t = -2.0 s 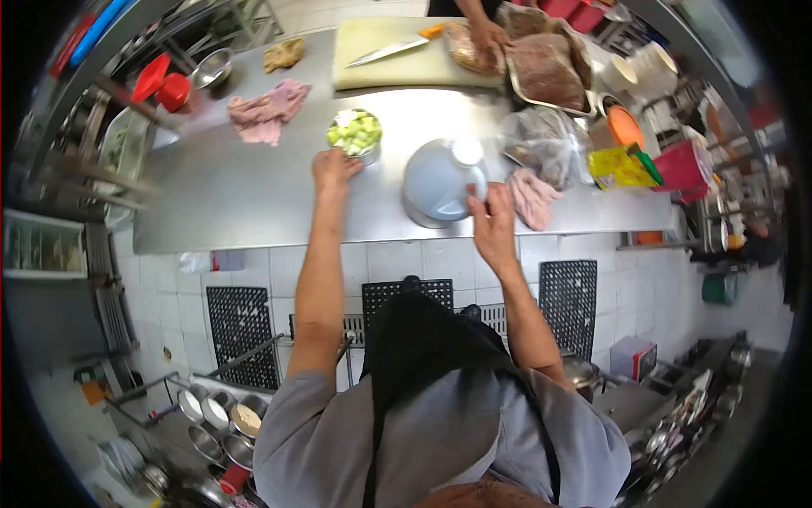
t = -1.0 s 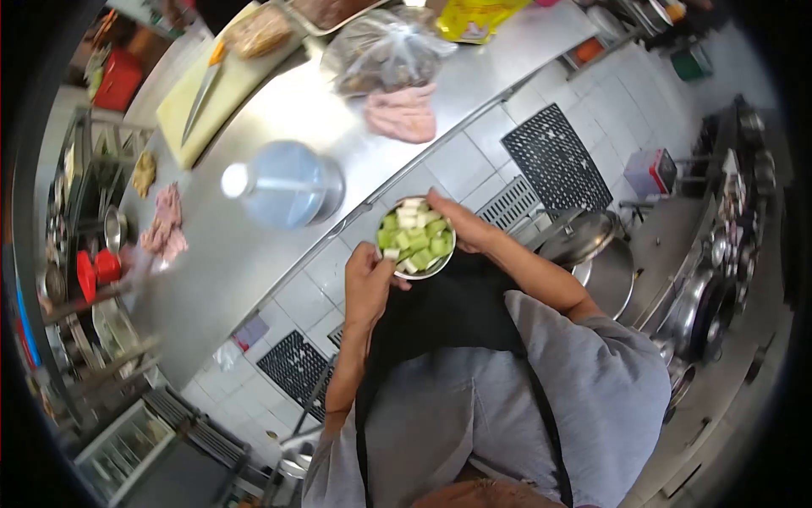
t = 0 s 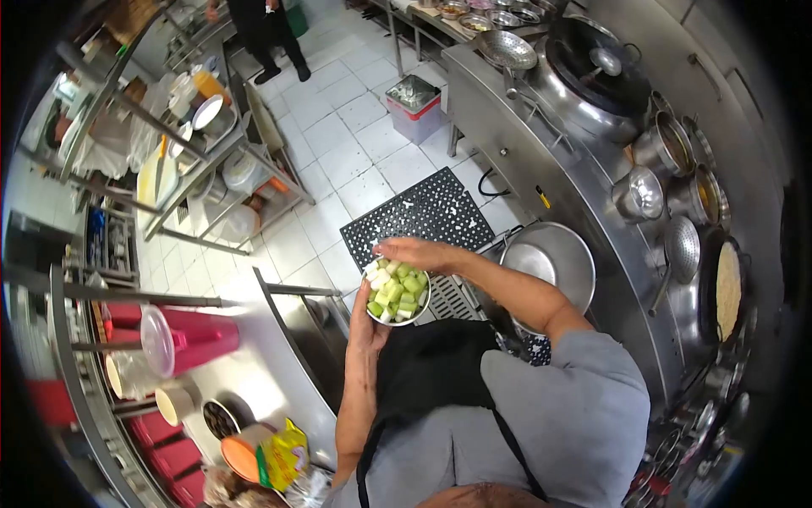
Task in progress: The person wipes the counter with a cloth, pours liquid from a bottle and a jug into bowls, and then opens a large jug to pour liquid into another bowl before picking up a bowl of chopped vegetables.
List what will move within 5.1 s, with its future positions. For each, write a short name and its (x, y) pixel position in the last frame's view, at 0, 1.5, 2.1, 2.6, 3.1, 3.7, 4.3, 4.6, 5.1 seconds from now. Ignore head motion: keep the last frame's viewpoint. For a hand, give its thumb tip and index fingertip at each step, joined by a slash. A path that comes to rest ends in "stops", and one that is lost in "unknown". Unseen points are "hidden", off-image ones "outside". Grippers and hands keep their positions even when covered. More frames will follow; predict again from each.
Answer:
deep steel bowl of chopped green vegetables: (397, 291) (422, 123) (404, 86) (425, 80) (448, 98) (421, 79) (407, 45) (401, 47) (419, 36)
shallow steel bowl: (476, 22) (476, 22) (476, 22) (476, 22) (476, 22) (476, 22) (476, 22) (477, 31) (505, 21)
left hand: (364, 280)/(385, 271) (410, 118)/(424, 132) (404, 87)/(413, 96) (428, 80)/(437, 89) (445, 88)/(457, 102) (410, 59)/(423, 74) (395, 35)/(405, 46) (391, 36)/(400, 47) (408, 25)/(418, 36)
right hand: (380, 254)/(374, 258) (427, 102)/(432, 90) (423, 87)/(432, 87) (445, 90)/(454, 95) (464, 109)/(471, 119) (475, 88)/(471, 94) (467, 27)/(461, 34) (470, 34)/(467, 39) (508, 28)/(519, 24)

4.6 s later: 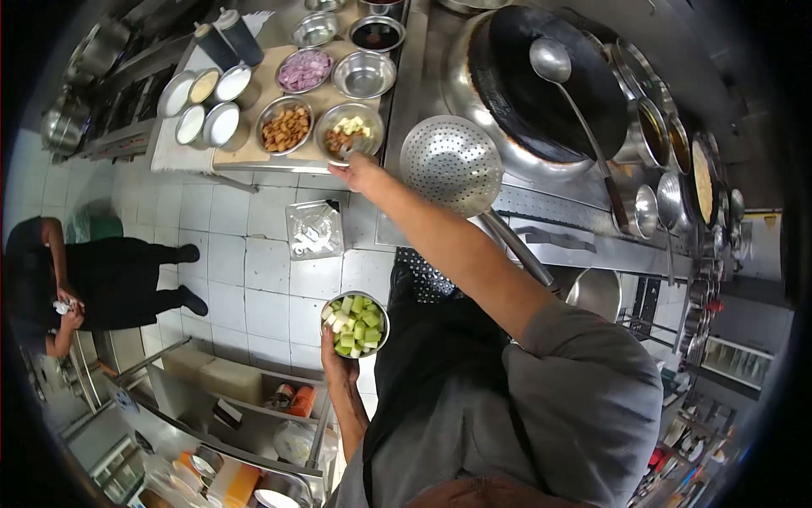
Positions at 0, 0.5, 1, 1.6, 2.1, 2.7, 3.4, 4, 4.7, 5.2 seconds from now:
deep steel bowl of chopped green vegetables: (354, 325) (368, 303) (387, 301) (399, 306) (395, 300) (383, 297) (324, 246) (334, 241) (321, 259) (321, 218)
shallow steel bowl: (349, 132) (439, 135) (460, 157) (489, 147) (475, 167) (452, 130) (342, 128) stops
left hand: (325, 326)/(334, 307) (333, 303)/(347, 283) (354, 304)/(367, 281) (368, 308)/(381, 286) (365, 302)/(375, 283) (349, 300)/(361, 281) (294, 246)/(304, 230) (305, 240)/(314, 225) (293, 264)/(303, 247) (288, 219)/(303, 205)
right hand: (346, 148)/(342, 152) (459, 154)/(463, 125) (483, 163)/(476, 140) (504, 164)/(512, 134) (498, 172)/(496, 152) (479, 140)/(475, 109) (370, 111)/(370, 106) (335, 131)/(335, 130) (416, 104)/(411, 100) (288, 180)/(275, 165)

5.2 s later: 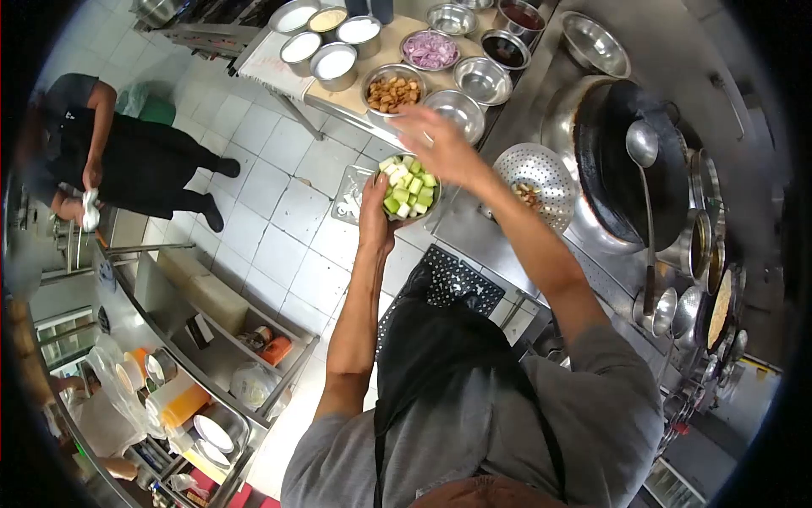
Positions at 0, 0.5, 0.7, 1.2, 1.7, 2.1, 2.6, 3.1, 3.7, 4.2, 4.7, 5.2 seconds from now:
deep steel bowl of chopped green vegetables: (407, 188) (438, 121) (440, 116) (435, 115) (433, 112) (432, 113) (421, 116) (401, 137) (422, 120) (427, 114) (393, 126) (407, 174)
left hand: (380, 174)/(393, 169) (426, 101)/(419, 111) (436, 96)/(412, 108) (435, 100)/(400, 107) (431, 94)/(405, 110) (430, 97)/(402, 110) (403, 106)/(411, 110) (380, 127)/(397, 127) (409, 106)/(403, 114) (421, 102)/(405, 111) (371, 120)/(388, 116) (386, 156)/(408, 157)
right hand: (401, 139)/(393, 120) (437, 115)/(440, 105) (453, 103)/(455, 100) (462, 98)/(456, 100) (432, 119)/(433, 98) (456, 105)/(458, 98) (457, 100)/(455, 103) (466, 121)/(457, 116) (437, 128)/(440, 109) (450, 117)/(450, 107) (461, 119)/(455, 111) (515, 162)/(510, 155)

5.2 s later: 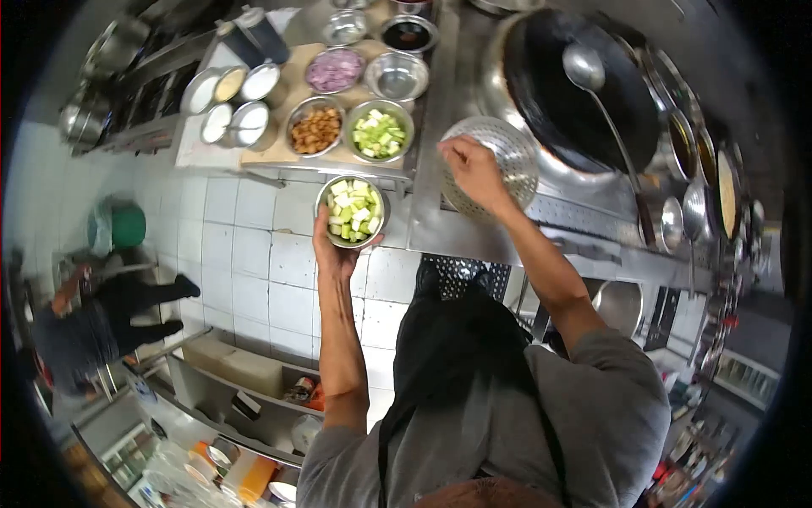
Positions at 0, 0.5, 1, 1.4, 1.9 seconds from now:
deep steel bowl of chopped green vegetables: (351, 211) (533, 265) (576, 390) (603, 419) (660, 386)
left hand: (322, 205)/(346, 192) (517, 238)/(521, 230) (589, 376)/(584, 373) (617, 409)/(610, 408) (669, 378)/(662, 374)
right hand: (450, 152)/(443, 147) (582, 280)/(588, 264) (599, 424)/(605, 419) (611, 448)/(614, 445) (617, 436)/(618, 434)

